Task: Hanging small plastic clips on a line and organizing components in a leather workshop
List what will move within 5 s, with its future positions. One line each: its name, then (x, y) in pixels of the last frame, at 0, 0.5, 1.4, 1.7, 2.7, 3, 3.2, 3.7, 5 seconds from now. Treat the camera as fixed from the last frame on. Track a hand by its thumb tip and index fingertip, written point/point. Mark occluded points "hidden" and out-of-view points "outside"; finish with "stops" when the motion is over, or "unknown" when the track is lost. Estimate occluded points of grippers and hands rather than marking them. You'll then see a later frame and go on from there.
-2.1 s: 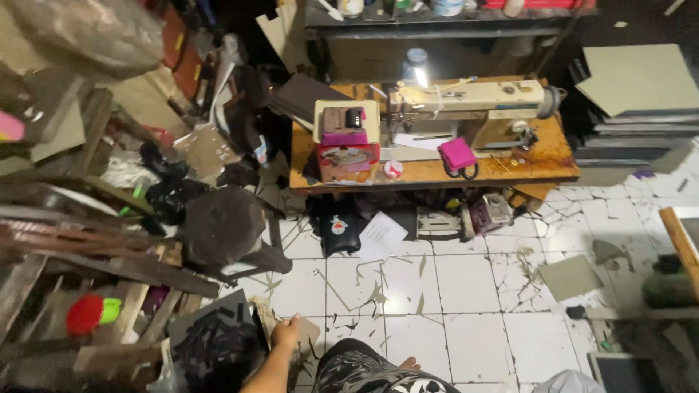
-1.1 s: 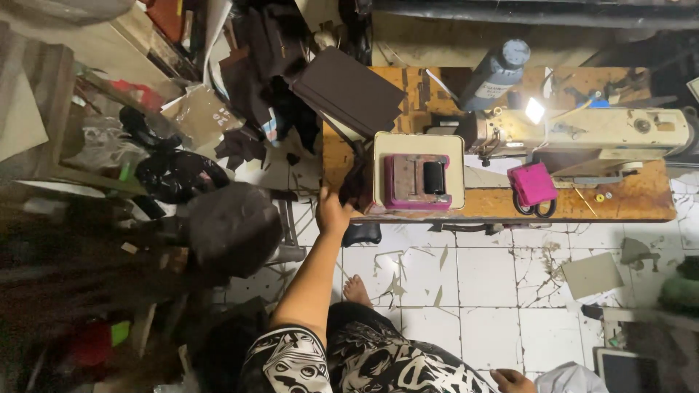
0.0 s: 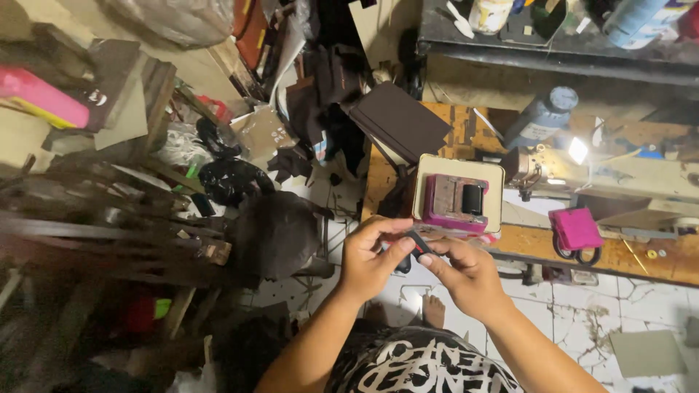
black leather tag with red logo: (419, 245) (467, 245) (511, 223) (504, 211) hidden hidden hidden (477, 195) (483, 200)
left hand: (410, 241)/(410, 224) (373, 217)/(418, 233) (533, 229)/(517, 190) (494, 193)/(496, 178) (482, 190)/(480, 187) (480, 190)/(482, 186) (484, 189)/(486, 186) (475, 187)/(478, 184) (465, 198)/(464, 193)
right hand: (424, 261)/(421, 251) (479, 261)/(474, 257) (517, 230)/(509, 233) (509, 224)/(502, 226) (471, 199)/(475, 194) (474, 201)/(478, 195) (478, 201)/(484, 196) (481, 201)/(482, 196) (496, 204)/(499, 201)

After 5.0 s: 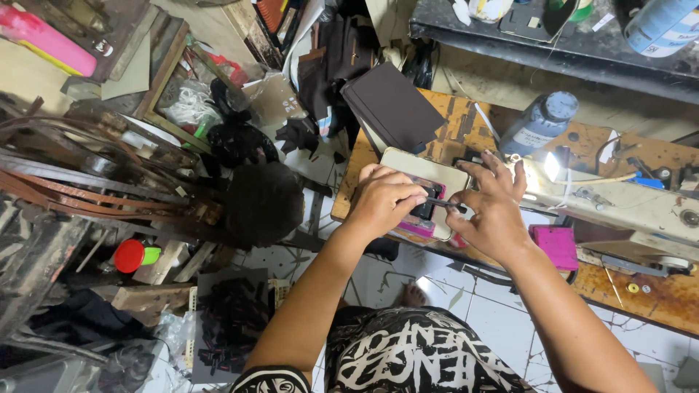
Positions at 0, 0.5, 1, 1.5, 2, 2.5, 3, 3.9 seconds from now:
black leather tag with red logo: (439, 203) (440, 199) (440, 195) (435, 195) (431, 193) (430, 194) (423, 196) (438, 201)
right hand: (451, 209)/(455, 207) (450, 212)/(453, 203) (445, 209)/(447, 191) (429, 204)/(433, 197) (437, 206)/(441, 197) (438, 209)/(444, 198) (435, 209)/(440, 201) (455, 211)/(458, 205)

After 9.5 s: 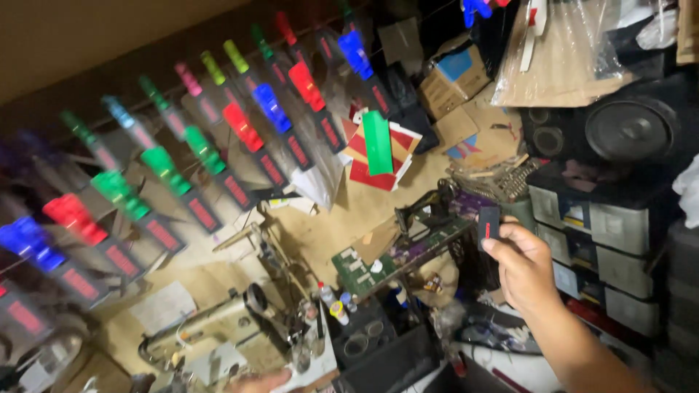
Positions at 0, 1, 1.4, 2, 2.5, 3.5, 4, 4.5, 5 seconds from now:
black leather tag with red logo: (488, 227) (489, 143) (457, 129) (425, 88) (419, 78) (416, 74) (403, 84) (387, 93) (382, 91)
blue plastic clip: (475, 10) (460, 24) outside (426, 15) (424, 25) (423, 32) (410, 41) (389, 51) (386, 50)
left hand: (297, 392)/(308, 357) (463, 43)/outside (447, 9)/outside outside/(407, 18) (425, 1)/(417, 15) (432, 7)/(413, 30) (416, 15)/(393, 35) (397, 24)/(363, 46) (393, 21)/(365, 48)
right hand: (484, 245)/(491, 241) (485, 158)/(490, 152) (458, 143)/(464, 140) (431, 106)/(425, 95) (427, 96)/(421, 87) (424, 92)/(423, 86) (413, 101)/(401, 90) (398, 109)/(394, 103) (413, 92)/(393, 96)

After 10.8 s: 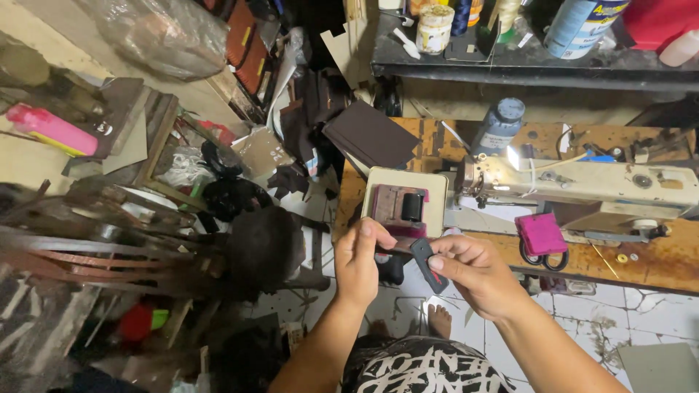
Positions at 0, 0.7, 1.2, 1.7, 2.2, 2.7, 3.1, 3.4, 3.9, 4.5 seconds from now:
black leather tag with red logo: (428, 265) (446, 239) (439, 234) (428, 221) hidden hidden hidden hidden (420, 197) (410, 197)
left hand: (366, 224)/(391, 246) (419, 243)/(416, 234) (440, 244)/(432, 233) (431, 216)/(431, 206) (435, 190)/(439, 183) (422, 196)/(424, 193) (421, 194)/(421, 193) (423, 194)/(424, 191) (415, 191)/(416, 188) (396, 194)/(396, 189)
right hand: (432, 263)/(423, 253) (469, 237)/(461, 229) (450, 232)/(451, 232) (423, 239)/(424, 233) (427, 203)/(433, 198) (418, 203)/(424, 199) (417, 204)/(424, 201) (425, 205)/(429, 201) (424, 204)/(425, 198) (420, 203)/(422, 198)

